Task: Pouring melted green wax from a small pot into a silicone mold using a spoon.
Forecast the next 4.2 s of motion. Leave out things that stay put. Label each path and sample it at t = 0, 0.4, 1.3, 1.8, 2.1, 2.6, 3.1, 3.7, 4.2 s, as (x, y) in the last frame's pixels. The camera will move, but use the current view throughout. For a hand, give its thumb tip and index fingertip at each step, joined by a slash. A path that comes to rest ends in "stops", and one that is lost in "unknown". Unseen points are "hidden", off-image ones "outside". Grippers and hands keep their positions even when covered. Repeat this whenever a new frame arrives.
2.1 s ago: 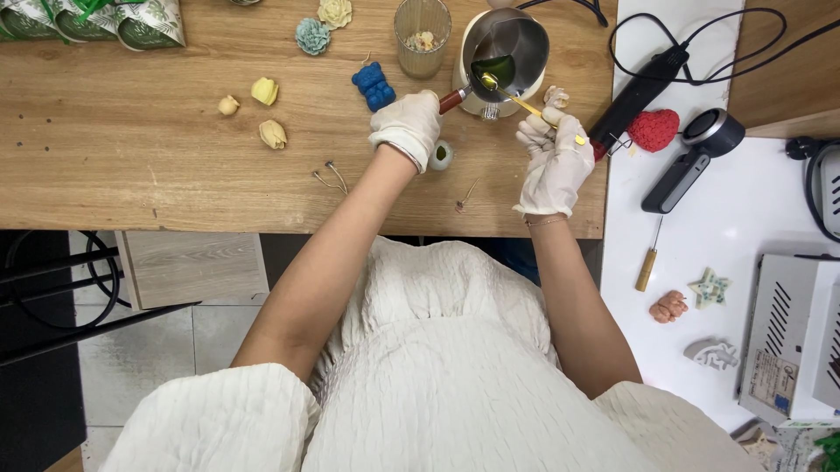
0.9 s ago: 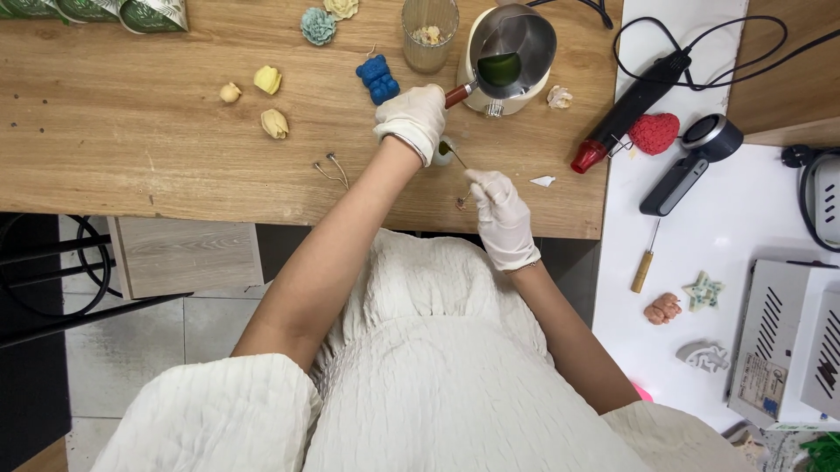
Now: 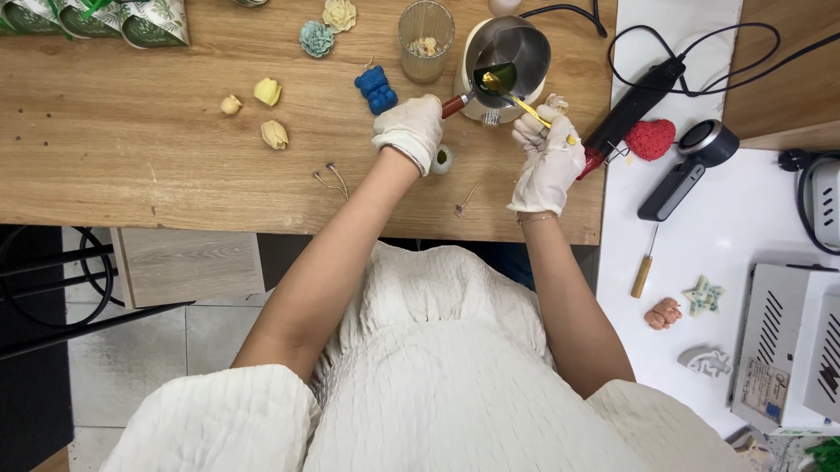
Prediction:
long gold spoon: (530, 111) (528, 116) (493, 171) (463, 177) (502, 165) (534, 110) (532, 117) (502, 165) (480, 171)
right hand: (564, 113)/(544, 107) (561, 120)/(541, 113) (526, 171)/(507, 168) (468, 191)/(463, 179) (514, 179)/(505, 171) (565, 115)/(548, 110) (568, 124)/(548, 118) (537, 167)/(519, 164) (494, 177)/(486, 173)

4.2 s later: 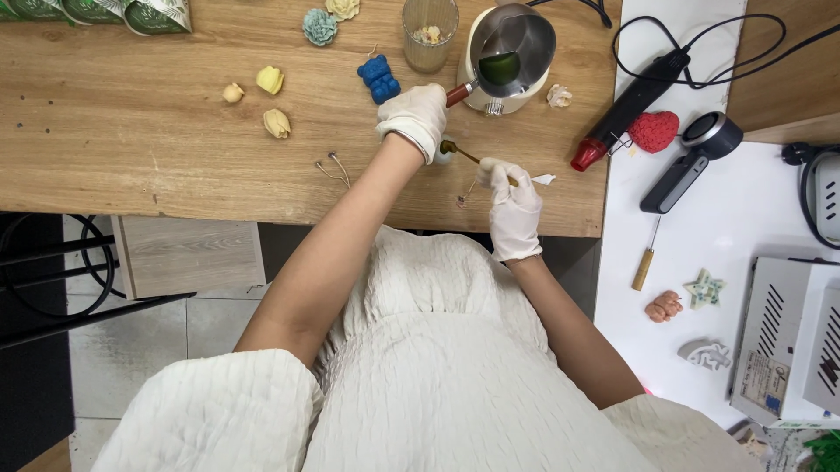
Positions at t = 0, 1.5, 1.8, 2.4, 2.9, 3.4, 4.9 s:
long gold spoon: (483, 164) (535, 106) (538, 120) (493, 163) (464, 175) (562, 149) (548, 94)
left hand: (434, 116)/(433, 109) (434, 117)/(436, 109) (433, 118)/(435, 110) (434, 116)/(436, 109) (435, 111)/(436, 108) (450, 110)/(440, 112) (481, 102)/(457, 104)
right hand: (498, 169)/(489, 166) (570, 110)/(550, 104) (573, 128)/(555, 122) (522, 160)/(504, 162) (474, 199)/(461, 177) (598, 155)/(571, 150) (587, 97)/(565, 92)

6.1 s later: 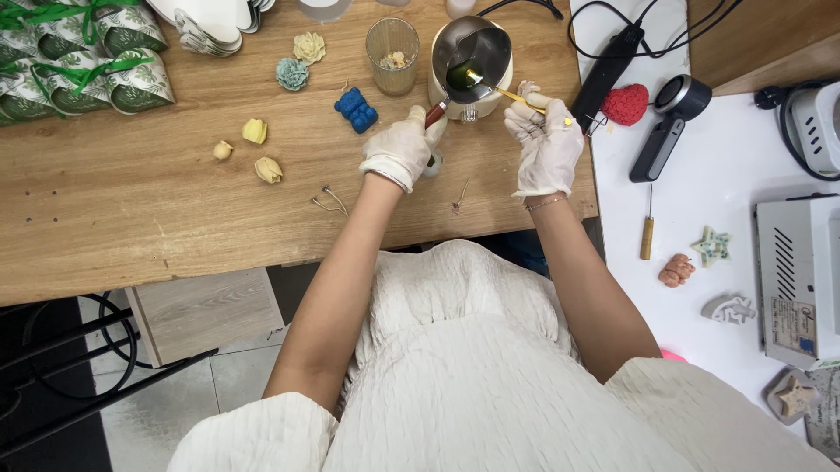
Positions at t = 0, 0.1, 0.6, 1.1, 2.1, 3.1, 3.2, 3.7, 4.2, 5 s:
long gold spoon: (521, 100) (522, 107) (486, 168) (454, 180) (516, 103) (510, 136) (505, 148) (470, 170) (501, 153) (512, 102)
left hand: (444, 122)/(421, 127) (441, 122)/(420, 126) (431, 128)/(418, 123) stops
right hand: (557, 101)/(533, 95) (561, 108)/(536, 105) (522, 161)/(499, 165) (465, 192)/(459, 181) (546, 100)/(528, 95) (548, 133)/(525, 131) (542, 143)/(519, 143) (489, 166)/(476, 167) (513, 161)/(501, 159) (542, 100)/(526, 97)

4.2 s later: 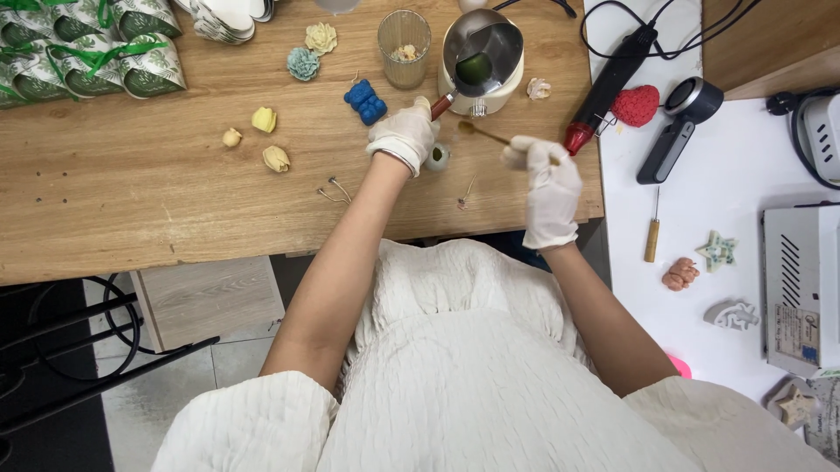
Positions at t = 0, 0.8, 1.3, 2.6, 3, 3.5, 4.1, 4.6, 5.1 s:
long gold spoon: (509, 143) (521, 93) (523, 105) (463, 172) (537, 103) (526, 94) (519, 97) (518, 98) (498, 152)
right hand: (521, 151)/(508, 150) (552, 91)/(536, 89) (560, 104)/(540, 103) (475, 196)/(458, 177) (571, 100)/(547, 102) (558, 90)/(538, 87) (554, 92)/(532, 93) (554, 96)/(535, 96) (536, 144)/(513, 148)

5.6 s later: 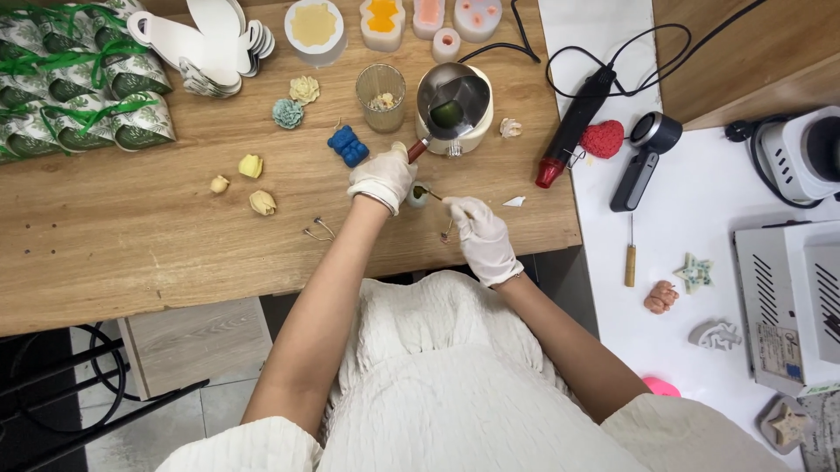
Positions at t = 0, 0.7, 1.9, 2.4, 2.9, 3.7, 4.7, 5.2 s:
long gold spoon: (444, 201) (505, 134) (482, 130) (490, 118) (486, 122) (481, 131) (490, 135) (465, 180)
right hand: (460, 207)/(454, 201) (537, 134)/(516, 134) (515, 126)/(492, 127) (512, 123)/(497, 121) (508, 122)/(492, 121) (513, 124)/(492, 123) (521, 133)/(502, 131) (505, 177)/(484, 177)

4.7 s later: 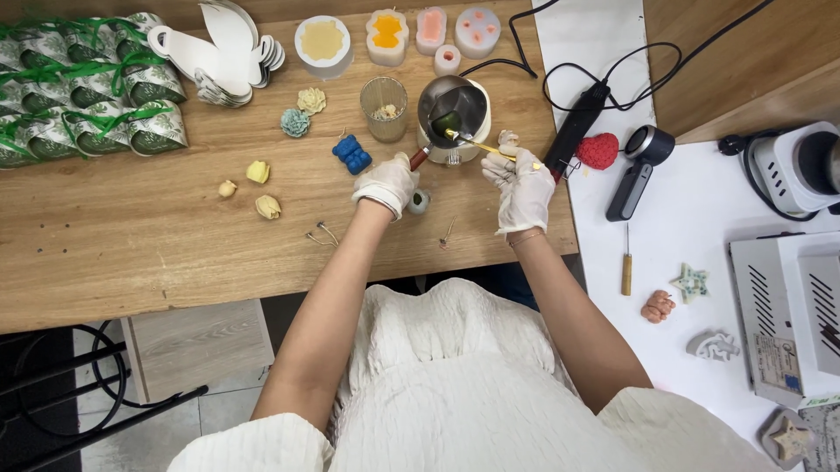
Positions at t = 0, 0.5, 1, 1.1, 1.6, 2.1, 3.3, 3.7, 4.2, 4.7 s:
long gold spoon: (493, 151) (468, 194) (459, 206) (458, 207) (487, 183) (489, 147) (485, 139) (491, 151) stops
right hand: (523, 150)/(505, 147) (507, 192)/(487, 191) (481, 202)/(466, 205) (475, 206)/(463, 206) (497, 190)/(486, 189) (517, 145)/(500, 144) (495, 154)/(493, 143) (517, 146)/(498, 145) stops

